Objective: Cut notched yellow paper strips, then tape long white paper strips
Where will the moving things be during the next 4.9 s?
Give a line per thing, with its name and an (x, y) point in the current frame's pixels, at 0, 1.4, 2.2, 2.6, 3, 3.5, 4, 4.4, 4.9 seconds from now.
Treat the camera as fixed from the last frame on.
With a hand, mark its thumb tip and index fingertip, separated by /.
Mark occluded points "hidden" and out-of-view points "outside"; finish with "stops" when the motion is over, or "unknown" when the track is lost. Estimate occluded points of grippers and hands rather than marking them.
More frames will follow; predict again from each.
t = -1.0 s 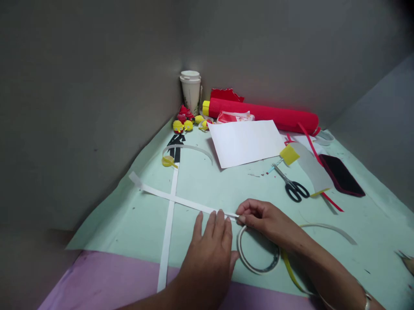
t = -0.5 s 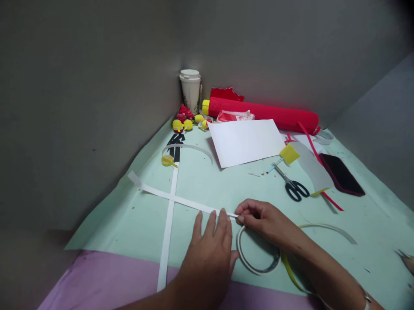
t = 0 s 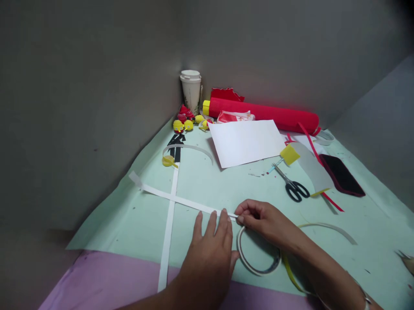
white tape roll: (259, 248) (259, 248) (261, 251) (265, 250) (270, 250) stops
right hand: (239, 219)/(237, 219) (238, 218)/(236, 219) (242, 220)/(241, 222) (246, 225)/(242, 220) (250, 226)/(240, 222) stops

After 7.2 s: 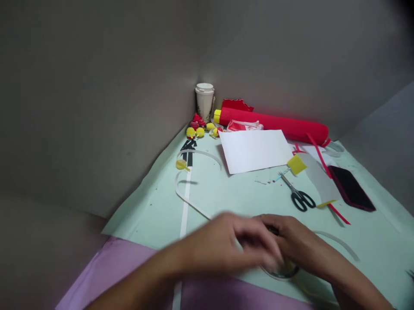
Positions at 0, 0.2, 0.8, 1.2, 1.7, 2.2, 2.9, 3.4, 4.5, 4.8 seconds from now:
white tape roll: (281, 263) (277, 254) (274, 248) (275, 247) (274, 244) (247, 226) (236, 226) (235, 225) (233, 231) (226, 234)
long white paper strip with curled end: (197, 209) (190, 204) (169, 232) (177, 226) (192, 204) (192, 205) (191, 201) stops
long white paper strip with yellow underside: (318, 232) (318, 232) (318, 232) (318, 232) (318, 232) (318, 232) (318, 232) (339, 240) (319, 234) (315, 229)
right hand: (257, 232)/(246, 226) (259, 226)/(248, 223) (268, 229)/(256, 219) (277, 232)/(263, 219) (275, 230)/(261, 214) (253, 231)/(240, 210) (306, 263)/(287, 259) (277, 233)/(273, 237) (263, 218)/(260, 220) (259, 209)/(256, 211)

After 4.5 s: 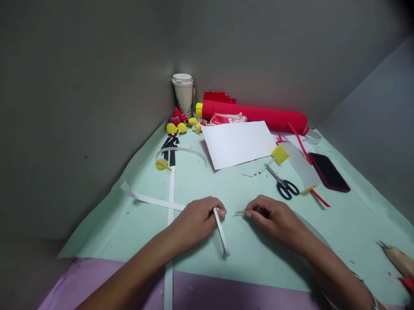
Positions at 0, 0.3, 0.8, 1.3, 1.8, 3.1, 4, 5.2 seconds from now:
white tape roll: (221, 231) (213, 235) (208, 233) (203, 234) stops
long white paper strip with curled end: (171, 206) (173, 204) (166, 202) (166, 203) (171, 205) (171, 205) (171, 205) (151, 201)
long white paper strip with yellow underside: (304, 222) (300, 218) (302, 222) (300, 230) (296, 231) (298, 230) stops
left hand: (223, 211)/(225, 216) (220, 222)/(226, 216) (208, 213)/(215, 216) (218, 202)/(218, 203) (222, 205)/(223, 209) (193, 182)/(194, 164) (196, 178)/(195, 176) (203, 205)/(196, 207)
right hand: (250, 212)/(247, 215) (245, 204)/(242, 206) (246, 202)/(244, 205) (242, 204)/(241, 207) (240, 206)/(238, 210) (241, 204)/(240, 207) stops

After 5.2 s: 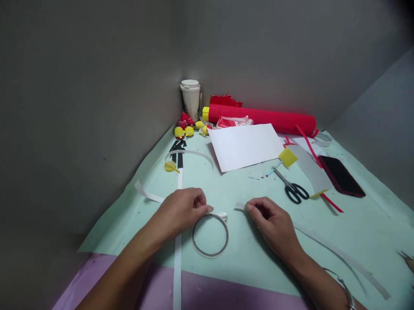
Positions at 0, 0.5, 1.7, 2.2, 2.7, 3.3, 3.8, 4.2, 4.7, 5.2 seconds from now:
white tape roll: (210, 235) (211, 241) (222, 236) (243, 216) (246, 219) (244, 215) (242, 222) (246, 223) stops
long white paper strip with curled end: (162, 201) (172, 203) (173, 205) (177, 204) (182, 207) stops
long white paper strip with yellow underside: (312, 235) (309, 219) (311, 219) (311, 219) (311, 219) (311, 219) (311, 218) (323, 218) (304, 219) (304, 219)
left hand: (211, 207)/(204, 208) (212, 220)/(210, 218) (218, 204)/(214, 220) (218, 216)/(217, 219) (223, 219)/(227, 220) (233, 212)/(230, 225) (227, 207)/(230, 226) (232, 211)/(230, 225) stops
right hand: (249, 206)/(248, 210) (249, 209)/(246, 206) (239, 255)/(233, 258) (264, 214)/(258, 225) (262, 222)/(257, 221) (260, 215)/(253, 216) (266, 229)/(258, 229) (251, 214)/(248, 219) (246, 217)/(248, 224) (250, 221)/(243, 221)

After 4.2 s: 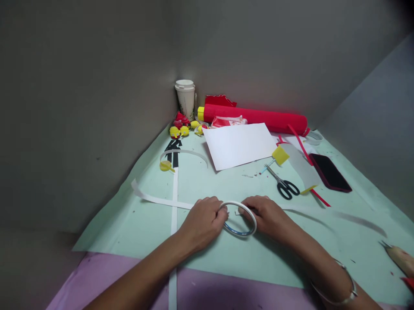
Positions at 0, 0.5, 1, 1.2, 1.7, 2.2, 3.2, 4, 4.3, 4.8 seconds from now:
long white paper strip with yellow underside: (309, 212) (292, 214) (292, 213) (292, 213) (292, 214) (293, 215) (293, 215) (294, 216) stops
left hand: (225, 208)/(223, 221) (228, 209)/(225, 220) (227, 209)/(224, 220) (228, 207)/(224, 219) (229, 205)/(225, 217) (228, 206)/(223, 217) (230, 206)/(224, 217) (234, 206)/(226, 217) (236, 205)/(227, 215) (240, 205)/(228, 215)
right hand: (243, 210)/(241, 216) (239, 214)/(241, 220) (242, 217)/(236, 218) (242, 217)/(235, 217) (243, 219)/(235, 221) (241, 219)/(236, 221) (243, 221)/(234, 221) (243, 221)/(231, 218) (243, 221)/(231, 217) (244, 221)/(234, 221)

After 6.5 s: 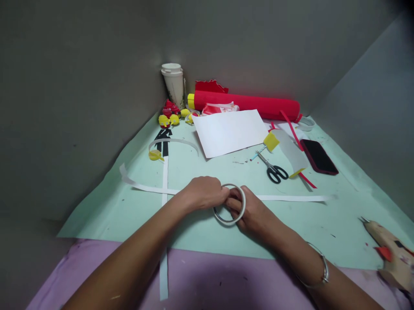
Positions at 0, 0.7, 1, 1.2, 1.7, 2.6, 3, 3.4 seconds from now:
long white paper strip with curled end: (169, 191) (169, 192) (168, 191) (163, 191) (156, 190) (167, 191) stops
left hand: (226, 189)/(216, 199) (237, 187)/(218, 201) (242, 190)/(216, 202) (238, 192)/(215, 203) (223, 201)/(213, 203) (214, 198)/(216, 200) stops
right hand: (234, 208)/(223, 210) (235, 210)/(217, 204) stops

